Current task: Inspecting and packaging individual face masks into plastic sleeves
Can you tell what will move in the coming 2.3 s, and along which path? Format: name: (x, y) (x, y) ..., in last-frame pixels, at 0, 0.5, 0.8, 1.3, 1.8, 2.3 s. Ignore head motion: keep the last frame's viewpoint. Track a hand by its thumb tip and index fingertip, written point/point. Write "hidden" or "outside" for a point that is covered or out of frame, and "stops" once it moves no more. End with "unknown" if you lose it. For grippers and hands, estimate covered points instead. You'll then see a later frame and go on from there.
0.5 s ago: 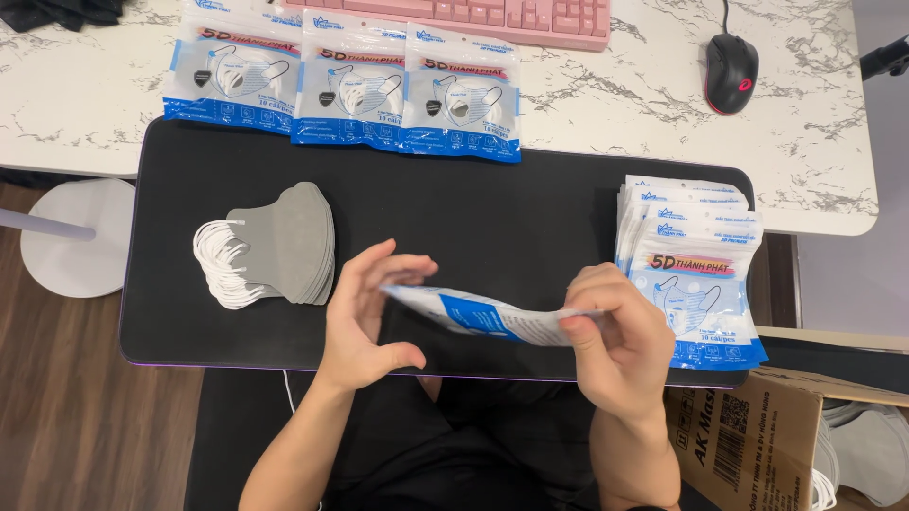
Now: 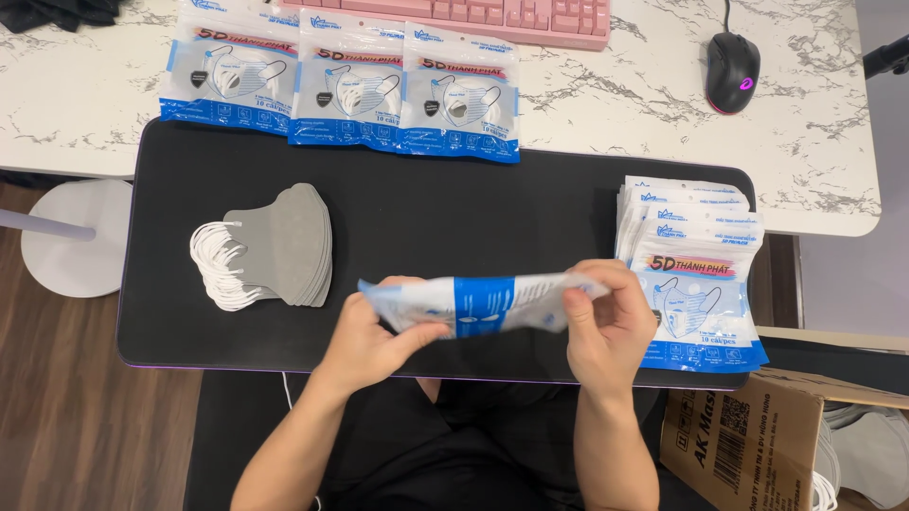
blue and white filled mask package: (483, 304) (190, 91) (210, 67) stops
left hand: (449, 329)/(441, 302) (178, 107)/(148, 89) (251, 145)/(228, 84) (271, 205)/(263, 168) (299, 222)/(280, 194) (286, 223)/(275, 216)
right hand: (567, 282)/(576, 274) (522, 286)/(529, 270) (520, 285)/(531, 265) (504, 283)/(511, 265) (457, 274)/(442, 251) (490, 256)/(454, 247)

